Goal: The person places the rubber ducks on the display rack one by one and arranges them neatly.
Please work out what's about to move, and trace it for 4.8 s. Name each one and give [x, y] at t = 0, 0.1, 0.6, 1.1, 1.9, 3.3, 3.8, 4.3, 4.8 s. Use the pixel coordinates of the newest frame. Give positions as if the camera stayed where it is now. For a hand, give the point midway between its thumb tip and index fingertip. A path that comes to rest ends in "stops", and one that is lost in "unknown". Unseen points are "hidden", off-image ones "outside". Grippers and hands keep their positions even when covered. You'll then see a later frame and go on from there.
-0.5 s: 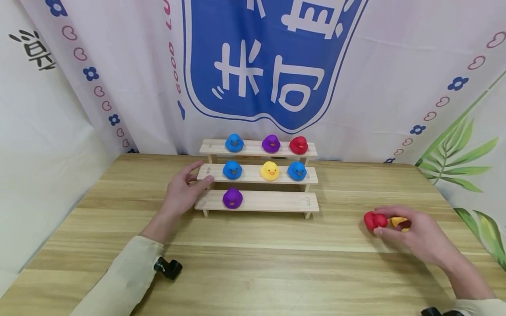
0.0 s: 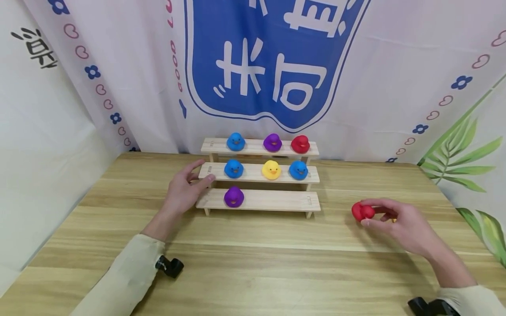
red rubber duck: [363, 212] [359, 210] [342, 200] [320, 196] [293, 196] [273, 199] stops
right hand: [353, 213] [350, 211] [332, 200] [311, 196] [285, 197] [262, 198] [261, 199] [262, 199] [274, 199]

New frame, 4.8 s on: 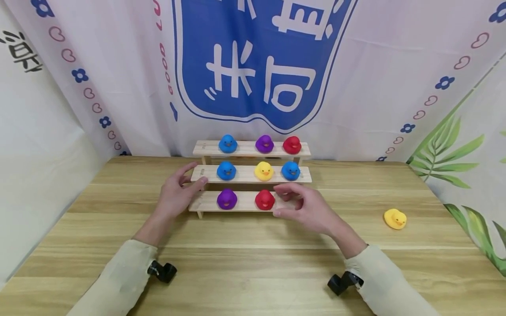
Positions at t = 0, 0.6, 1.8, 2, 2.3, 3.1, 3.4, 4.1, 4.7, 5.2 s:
yellow rubber duck: [395, 219] [395, 219] [395, 219] [395, 219] [395, 219] [395, 219] [395, 219] [390, 214] [376, 202] [357, 198]
right hand: [266, 200] [298, 200] [365, 196] [371, 196] [380, 196] [390, 209] [387, 213] [382, 213] [369, 200] [350, 196]

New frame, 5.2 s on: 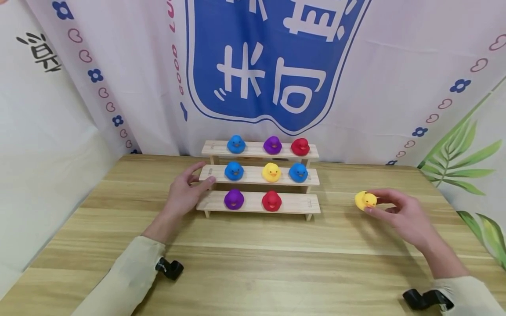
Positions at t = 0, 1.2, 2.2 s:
yellow rubber duck: [366, 201] [322, 195] [302, 199]
right hand: [359, 200] [316, 194] [297, 199]

